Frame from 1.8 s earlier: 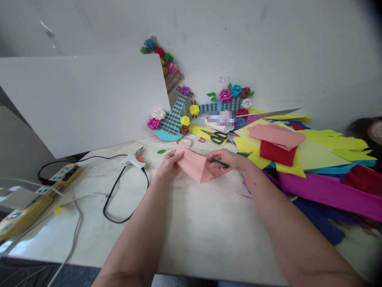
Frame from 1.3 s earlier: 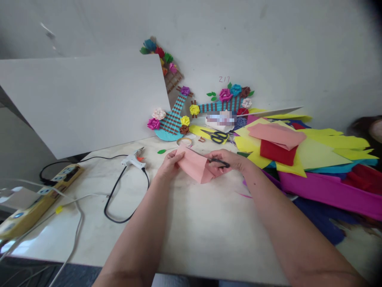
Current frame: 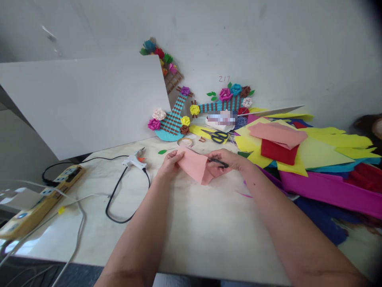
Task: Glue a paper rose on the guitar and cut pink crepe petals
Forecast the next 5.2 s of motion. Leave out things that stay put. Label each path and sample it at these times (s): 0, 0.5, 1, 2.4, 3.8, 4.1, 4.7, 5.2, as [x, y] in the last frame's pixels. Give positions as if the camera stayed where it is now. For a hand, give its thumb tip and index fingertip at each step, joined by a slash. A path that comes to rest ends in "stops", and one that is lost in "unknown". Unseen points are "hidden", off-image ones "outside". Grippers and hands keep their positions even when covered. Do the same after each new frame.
black-handled scissors: [213, 160] [212, 160] [212, 160] [210, 160] [208, 160] [207, 159] stops

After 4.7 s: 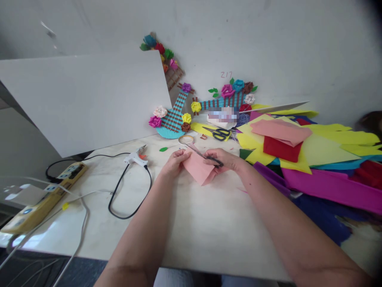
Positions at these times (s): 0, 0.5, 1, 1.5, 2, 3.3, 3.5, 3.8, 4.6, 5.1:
pink crepe paper strip: [200, 167] [200, 167] [201, 169] [201, 170] [200, 168] [202, 160] [200, 165] [196, 169] [190, 172] [190, 171]
black-handled scissors: [206, 157] [206, 158] [205, 157] [205, 158] [206, 157] [222, 147] [226, 147] [232, 147] [231, 151] [231, 151]
left hand: [190, 154]/[187, 157] [189, 154]/[187, 157] [191, 155]/[188, 158] [191, 156]/[189, 159] [190, 154]/[187, 157] [176, 144]/[177, 149] [168, 142]/[175, 155] [162, 142]/[172, 158] [166, 141]/[179, 150] [170, 141]/[182, 151]
right hand: [203, 162]/[204, 162] [202, 164]/[204, 161] [203, 161]/[206, 162] [202, 164]/[205, 162] [201, 163]/[205, 160] [217, 152]/[219, 150] [224, 150]/[227, 150] [230, 151]/[236, 150] [199, 156]/[205, 154] [200, 156]/[202, 150]

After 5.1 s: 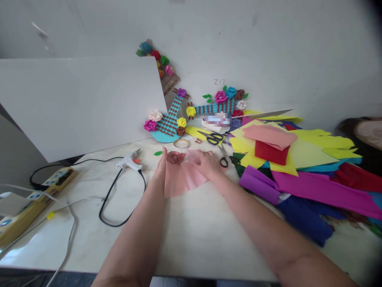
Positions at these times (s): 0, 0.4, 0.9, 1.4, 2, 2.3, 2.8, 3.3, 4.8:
pink crepe paper strip: [185, 175] [188, 172] [189, 174] [193, 175] [192, 175] [193, 168] [192, 166] [193, 166] [190, 164]
left hand: [165, 145]/[177, 155] [168, 146]/[179, 154] [184, 156]/[183, 157] [184, 155]/[185, 150] [177, 171]/[173, 169] [173, 164]/[174, 164] [189, 159]/[187, 151] [201, 175]/[202, 161] [185, 163]/[183, 155]
right hand: [195, 160]/[197, 154] [202, 152]/[197, 150] [190, 156]/[188, 154] [202, 148]/[197, 150] [240, 144]/[241, 137] [240, 146]/[241, 143] [205, 163]/[207, 158] [222, 154]/[225, 150] [212, 154]/[209, 145]

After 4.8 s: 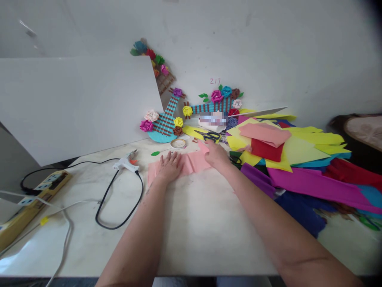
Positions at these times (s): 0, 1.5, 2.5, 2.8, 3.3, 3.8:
pink crepe paper strip: [187, 163] [194, 160] [193, 158] stops
right hand: [209, 153]/[206, 145] [233, 141]/[230, 138] [226, 155]/[226, 151] [223, 156]/[225, 150] [228, 153]/[229, 150] [225, 142]/[225, 139]

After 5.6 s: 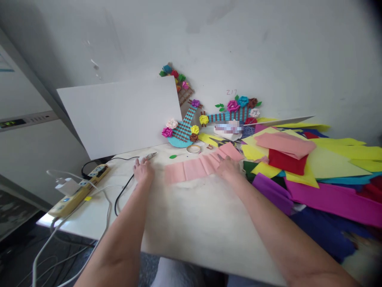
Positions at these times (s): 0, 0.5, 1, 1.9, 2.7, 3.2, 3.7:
pink crepe paper strip: [200, 167] [203, 165] [201, 168] [202, 168] [213, 162] [208, 163] [203, 160]
left hand: [151, 167]/[153, 162] [178, 161]/[169, 159] [178, 163]/[175, 160] [181, 167]/[179, 156] [189, 161]/[183, 153] [183, 160]/[180, 151] [172, 156]/[170, 148]
right hand: [221, 166]/[220, 158] [223, 167]/[225, 163] [226, 168]/[226, 164] [231, 160]/[234, 158] [244, 151]/[247, 150] [230, 160]/[231, 157] unknown

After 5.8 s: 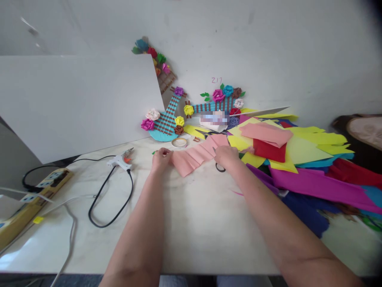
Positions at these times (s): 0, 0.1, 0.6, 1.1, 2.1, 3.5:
black-handled scissors: [220, 166] [222, 164] [229, 164] [229, 160] stops
left hand: [171, 152]/[170, 154] [172, 152]/[170, 154] [172, 154]/[171, 156] [172, 156]/[172, 154] [175, 156]/[174, 151] [178, 158]/[176, 154]

